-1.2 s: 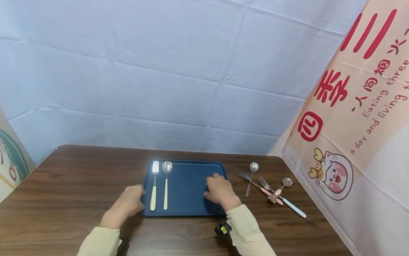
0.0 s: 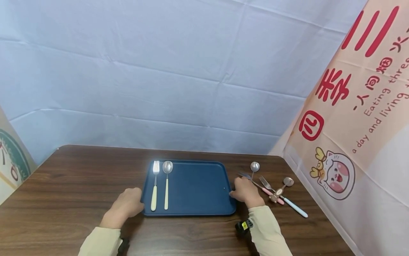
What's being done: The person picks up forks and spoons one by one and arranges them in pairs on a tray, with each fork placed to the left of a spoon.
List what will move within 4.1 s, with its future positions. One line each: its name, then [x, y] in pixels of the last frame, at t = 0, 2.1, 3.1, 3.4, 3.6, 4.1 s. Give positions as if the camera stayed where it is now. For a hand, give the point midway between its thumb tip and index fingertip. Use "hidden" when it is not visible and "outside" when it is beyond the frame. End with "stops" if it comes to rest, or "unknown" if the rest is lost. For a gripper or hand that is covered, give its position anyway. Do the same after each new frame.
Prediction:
right hand: [237, 192] [266, 190] [274, 192] [273, 191] [271, 190] [268, 187]

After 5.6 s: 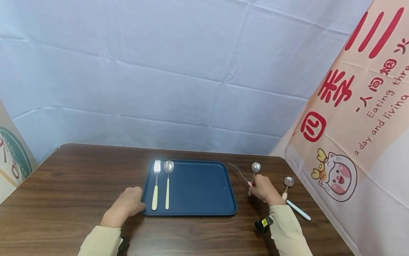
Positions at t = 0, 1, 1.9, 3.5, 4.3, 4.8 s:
pink-handled fork: [247, 182] [235, 179] [222, 181] [201, 185] [192, 185] [190, 186]
right hand: [257, 188] [241, 186] [228, 187] [206, 190] [197, 191] [195, 192]

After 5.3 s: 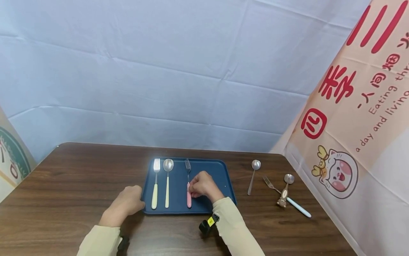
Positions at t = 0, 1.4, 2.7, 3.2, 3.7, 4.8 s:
right hand: [194, 189] [190, 187] [195, 189] [204, 187] [216, 185] [237, 182]

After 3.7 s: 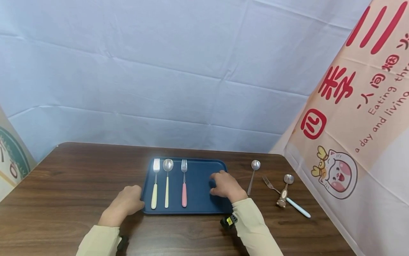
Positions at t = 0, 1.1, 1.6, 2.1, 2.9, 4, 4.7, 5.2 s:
right hand: [215, 185] [237, 182] [246, 182] [251, 186] [258, 186] [260, 192] stops

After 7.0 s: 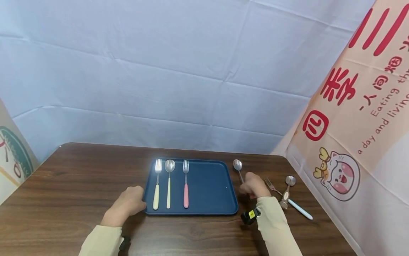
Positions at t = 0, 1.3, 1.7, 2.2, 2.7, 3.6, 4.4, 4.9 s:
plain silver spoon: [242, 178] [216, 178] [211, 180] [207, 181] [203, 181] [198, 182] stops
right hand: [250, 189] [225, 192] [221, 193] [216, 193] [208, 193] [203, 193] stops

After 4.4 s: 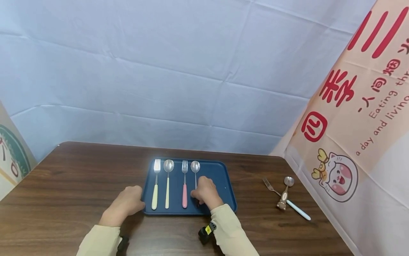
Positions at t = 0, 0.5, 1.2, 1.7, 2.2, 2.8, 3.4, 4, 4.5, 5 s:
right hand: [200, 193] [200, 193] [201, 191] [202, 190] [211, 190] [229, 189] [246, 193] [259, 199] unknown

